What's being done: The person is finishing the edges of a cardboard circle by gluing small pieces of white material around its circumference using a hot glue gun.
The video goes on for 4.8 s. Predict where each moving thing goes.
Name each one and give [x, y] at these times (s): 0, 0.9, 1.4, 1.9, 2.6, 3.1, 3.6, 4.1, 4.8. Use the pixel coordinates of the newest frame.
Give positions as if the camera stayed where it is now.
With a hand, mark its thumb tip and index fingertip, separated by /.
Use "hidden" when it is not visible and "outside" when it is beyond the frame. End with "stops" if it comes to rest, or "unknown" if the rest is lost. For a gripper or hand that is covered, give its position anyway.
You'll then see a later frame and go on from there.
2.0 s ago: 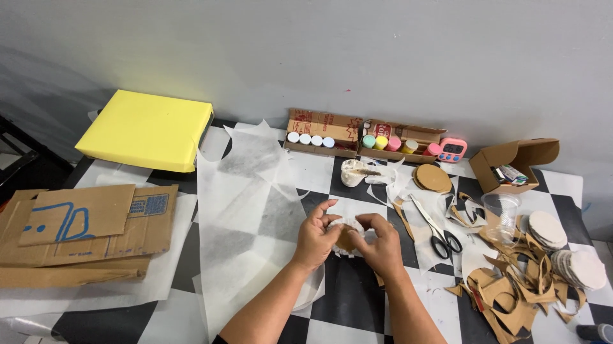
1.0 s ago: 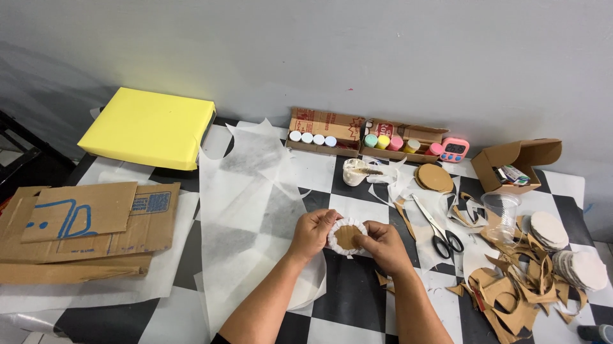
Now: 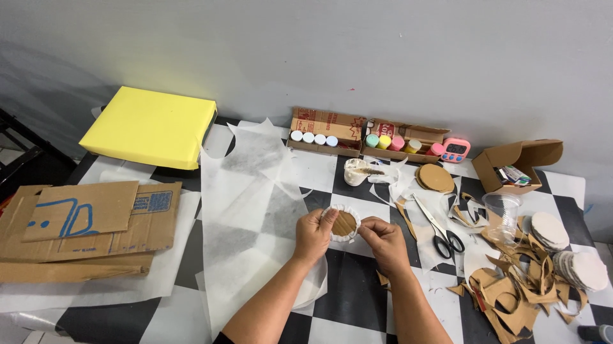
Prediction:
left hand: [334, 209]/[328, 230] [325, 207]/[331, 225] [328, 208]/[326, 230] [341, 217]/[333, 234] [330, 210]/[328, 232] [323, 199]/[336, 215] [341, 213]/[342, 219] [338, 217]/[337, 199] [335, 217]/[339, 206]

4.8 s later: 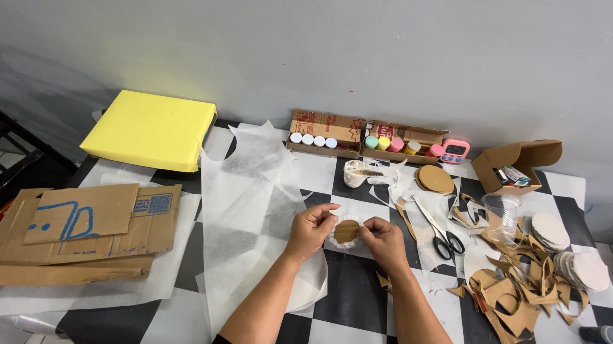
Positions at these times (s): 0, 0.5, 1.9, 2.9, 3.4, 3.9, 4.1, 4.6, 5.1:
cardboard circle with white fabric edging: [346, 231] [346, 232] [344, 233] [347, 220] [344, 219] [349, 218] stops
left hand: [334, 219]/[338, 208] [335, 224]/[337, 200] [333, 227]/[329, 193] [332, 222]/[325, 194] [329, 218]/[322, 192] [328, 216]/[328, 194] [332, 222]/[330, 196] [335, 227]/[324, 192] [332, 225]/[325, 191]
right hand: [361, 229]/[360, 232] [360, 230]/[360, 232] [357, 231]/[357, 233] [373, 223]/[369, 219] [361, 226]/[359, 229] stops

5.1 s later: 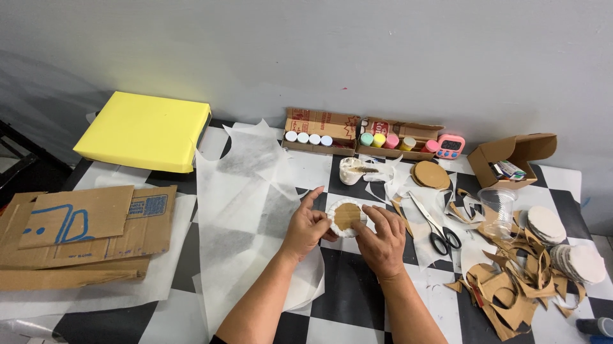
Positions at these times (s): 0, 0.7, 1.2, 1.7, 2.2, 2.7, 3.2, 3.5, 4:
cardboard circle with white fabric edging: [347, 217] [347, 218] [351, 216] [342, 221] [345, 230] [346, 231] [343, 233] [343, 231] [340, 225]
left hand: [330, 223]/[322, 189] [332, 226]/[320, 186] [323, 223]/[321, 190] [334, 223]/[329, 196] [337, 234]/[337, 196] [338, 235]/[340, 197] [339, 235]/[341, 200] [340, 236]/[344, 201] [337, 228]/[334, 196]
right hand: [356, 222]/[356, 225] [358, 222]/[355, 226] [363, 219]/[362, 223] [359, 226]/[351, 228] [367, 218]/[360, 220] [361, 224]/[359, 226] [357, 226]/[356, 230] [357, 228]/[357, 230] [371, 221]/[363, 214]

